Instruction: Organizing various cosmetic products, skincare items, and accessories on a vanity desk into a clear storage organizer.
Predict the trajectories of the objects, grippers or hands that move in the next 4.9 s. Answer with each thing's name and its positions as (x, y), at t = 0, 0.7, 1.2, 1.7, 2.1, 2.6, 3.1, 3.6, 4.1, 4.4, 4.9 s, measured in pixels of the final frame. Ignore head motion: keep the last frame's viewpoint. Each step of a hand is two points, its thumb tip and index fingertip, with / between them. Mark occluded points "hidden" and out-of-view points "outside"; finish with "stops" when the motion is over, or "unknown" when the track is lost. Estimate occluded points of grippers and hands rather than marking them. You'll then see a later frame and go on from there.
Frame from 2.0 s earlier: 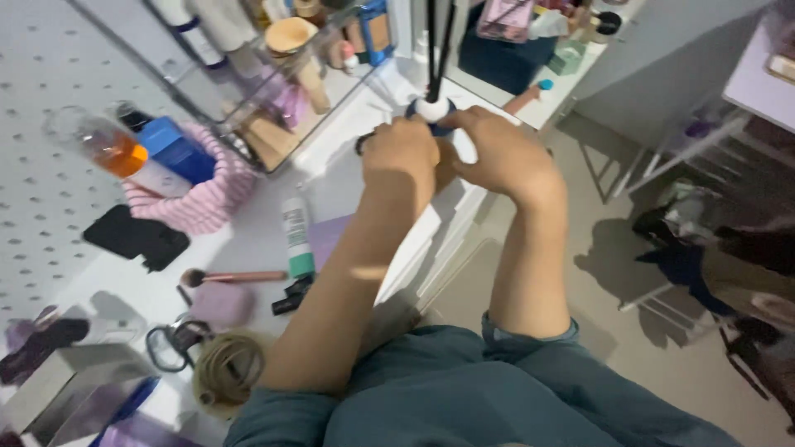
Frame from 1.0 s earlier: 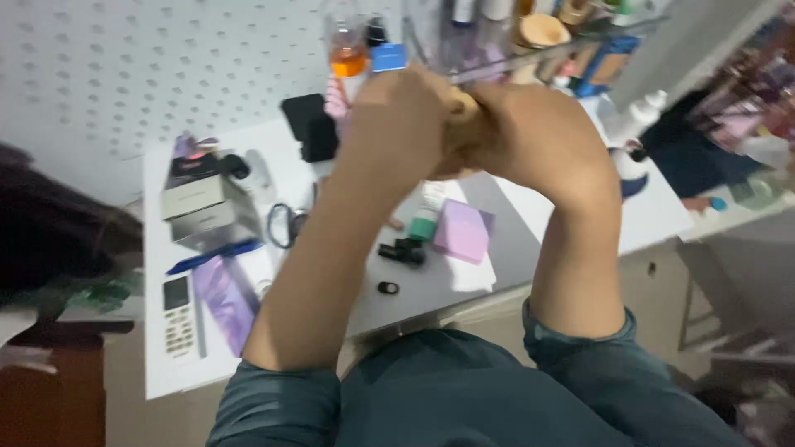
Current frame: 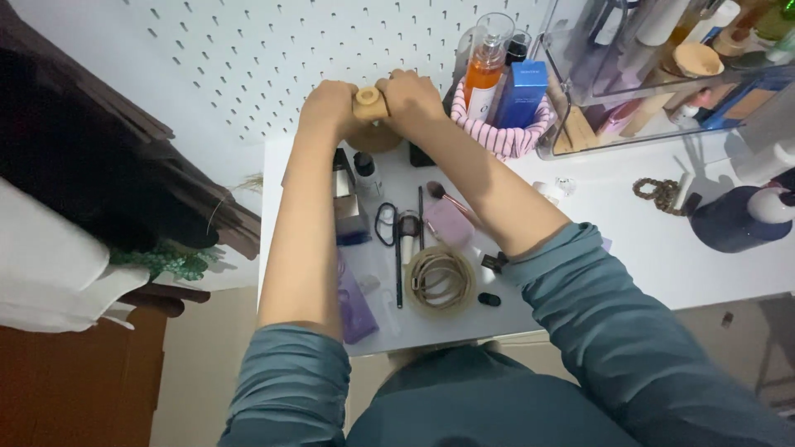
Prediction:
dark blue reed diffuser: (739, 219) (739, 219) (739, 219) (758, 250) (748, 256) (759, 256) (692, 207) (505, 137) (377, 144) (370, 152) (374, 163)
left hand: (372, 121)/(357, 103) (381, 113)/(363, 91) (532, 128)/(521, 104) (781, 280)/(788, 231) (782, 284)/(792, 229) outside (730, 243)/(706, 184) (521, 185)/(471, 150) (388, 174)/(367, 135) (379, 180)/(359, 145) (379, 187)/(361, 153)
right hand: (382, 111)/(382, 91) (392, 109)/(392, 77) (551, 158)/(586, 118) (780, 285)/outside (757, 271)/outside (776, 274)/outside (706, 237)/(783, 179) (508, 196)/(526, 116) (378, 181)/(387, 124) (374, 187)/(381, 130) (374, 197)/(382, 136)

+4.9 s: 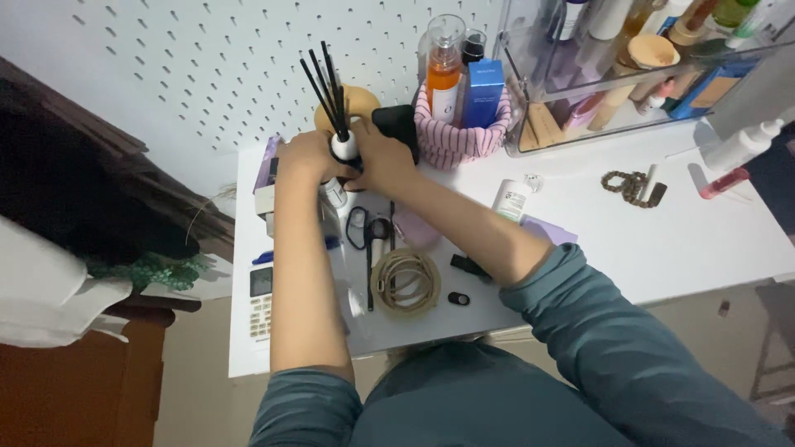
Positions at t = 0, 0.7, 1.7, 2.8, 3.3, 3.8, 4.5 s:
dark blue reed diffuser: (347, 158) (364, 154) (382, 152) stops
left hand: (352, 180)/(332, 148) (359, 171)/(330, 154) (455, 170)/(400, 116) (769, 147)/(777, 93) (780, 94)/(789, 45) (788, 74)/(781, 33) (788, 70)/(776, 28)
right hand: (346, 190)/(349, 129) (374, 179)/(379, 121) (512, 181)/(535, 140) outside outside unknown

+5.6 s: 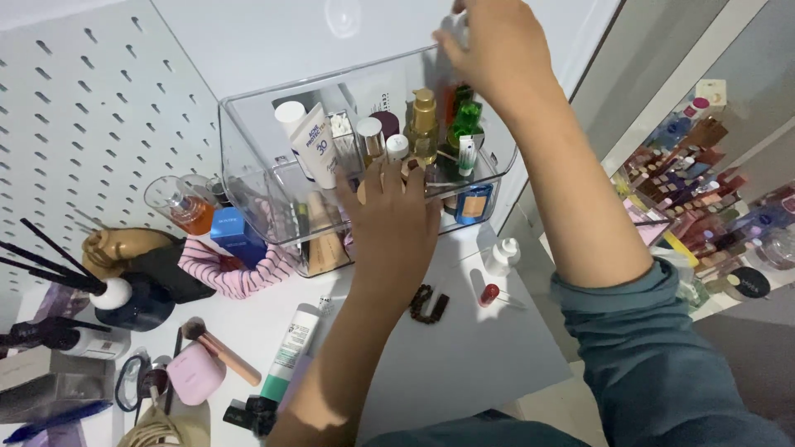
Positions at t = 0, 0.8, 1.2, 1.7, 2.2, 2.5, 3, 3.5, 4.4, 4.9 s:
gold pump bottle: (422, 125) (430, 114) (432, 111) (435, 97) stops
green glass bottle: (463, 124) (463, 124) (463, 124) (462, 122) (456, 126) (451, 125) (418, 120) stops
small white and green tube: (467, 155) (467, 155) (467, 155) (467, 155) (467, 155) (467, 155) (467, 155) (467, 155) (466, 117) (461, 115)
left hand: (433, 203)/(412, 171) (430, 206)/(407, 171) (428, 210)/(406, 169) (432, 206)/(410, 164) (433, 204)/(406, 164) (433, 204)/(406, 166) (425, 204)/(401, 175) (425, 207)/(398, 184) (430, 205)/(404, 167) (427, 208)/(404, 173)
right hand: (441, 40)/(465, 16) (434, 81)/(443, 70) (437, 80)/(440, 63) (467, 113)/(469, 82) (464, 132)/(471, 99) (461, 134)/(472, 100) (422, 131)/(435, 95) (416, 130)/(409, 103) (484, 103)/(482, 91) (473, 81)/(472, 81)

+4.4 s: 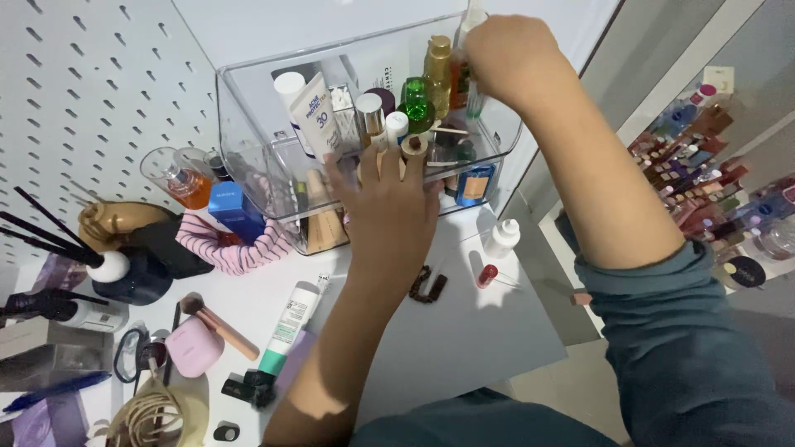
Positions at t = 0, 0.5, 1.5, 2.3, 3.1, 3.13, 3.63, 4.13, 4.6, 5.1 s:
small white and green tube: (476, 97) (470, 95) (484, 83) (484, 83) (484, 83) (484, 83) (484, 83) hidden hidden hidden
white plastic bottle: (501, 238) (501, 238) (501, 238) (501, 238) (501, 238) (501, 238) (489, 179) (478, 122) (465, 114) (467, 126)
left hand: (437, 185)/(412, 145) (433, 188)/(411, 151) (423, 189)/(404, 162) (420, 196)/(399, 168) (452, 205)/(437, 175) (458, 209)/(443, 181) (505, 215)/(497, 189) (454, 194)/(438, 177) (439, 197)/(423, 179) (445, 205)/(431, 187)
right hand: (495, 83)/(493, 71) (485, 59)/(483, 60) (477, 119)/(475, 117) (467, 165)/(459, 158) (507, 220)/(522, 196) (509, 231)/(521, 201) (512, 237)/(513, 217) (482, 124)/(477, 78) (468, 122)/(456, 84) (475, 149)/(493, 101)

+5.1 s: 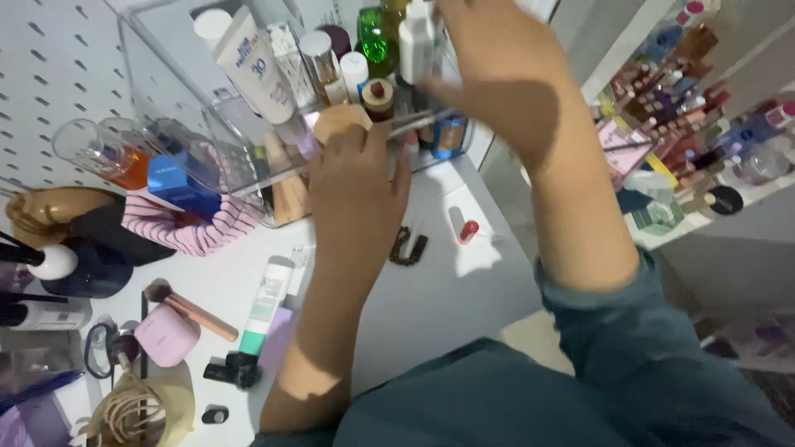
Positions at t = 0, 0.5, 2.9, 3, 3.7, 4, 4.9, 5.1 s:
bunch of white cotton swabs: (489, 232) (489, 232) (489, 232) (489, 232) (485, 237) (483, 239) (308, 260) (304, 266)
left hand: (404, 152)/(387, 134) (438, 204)/(426, 197) (390, 178)/(376, 164) (394, 180)/(379, 169) (419, 242)/(413, 236) (406, 256)/(409, 246) (410, 232)/(400, 235) (396, 246)/(389, 243)
right hand: (430, 88)/(445, 28) (472, 230)/(461, 220) (472, 77)/(476, 51) (473, 104)/(478, 81) (482, 238)/(489, 222) (495, 240)/(491, 227) (329, 258)/(316, 243) (322, 262)/(311, 246)

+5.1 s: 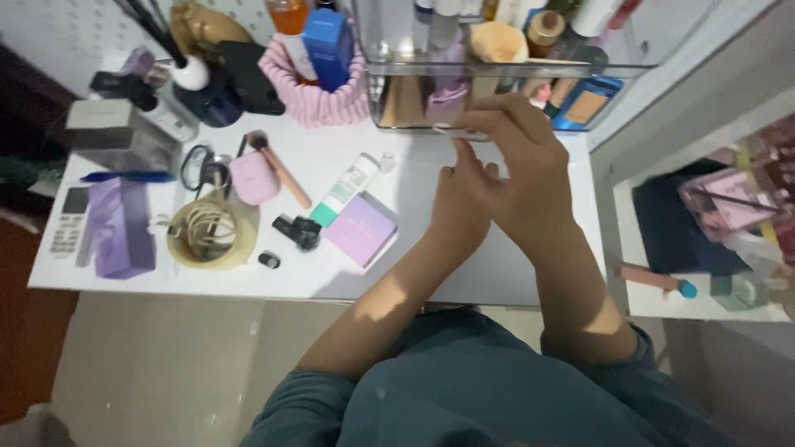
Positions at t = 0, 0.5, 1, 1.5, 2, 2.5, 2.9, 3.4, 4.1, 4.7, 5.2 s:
bunch of white cotton swabs: (460, 132) (311, 154) (184, 150) (143, 181) (142, 185) (159, 182) (172, 141) (156, 152) (172, 148) (145, 131) (165, 109)
single white cotton swab: hidden (111, 280) hidden hidden hidden hidden (104, 210) (125, 167) (139, 158) (155, 151) (169, 145)
left hand: (495, 185)/(490, 180) (378, 178)/(371, 162) (130, 235)/(134, 228) (154, 238)/(139, 230) (159, 236)/(163, 233) (168, 234)/(164, 230) (119, 191)/(114, 191) (159, 147)/(164, 155) (173, 137)/(182, 151) (175, 142)/(170, 125) (191, 127)/(212, 107)
right hand: (460, 146)/(466, 122) (340, 160)/(343, 144) (212, 164)/(203, 139) (178, 190)/(166, 177) (177, 195)/(170, 183) (195, 189)/(183, 178) (204, 152)/(196, 137) (175, 164)/(166, 140) (190, 154)/(189, 151) (170, 138)/(168, 123) (211, 110)/(199, 94)

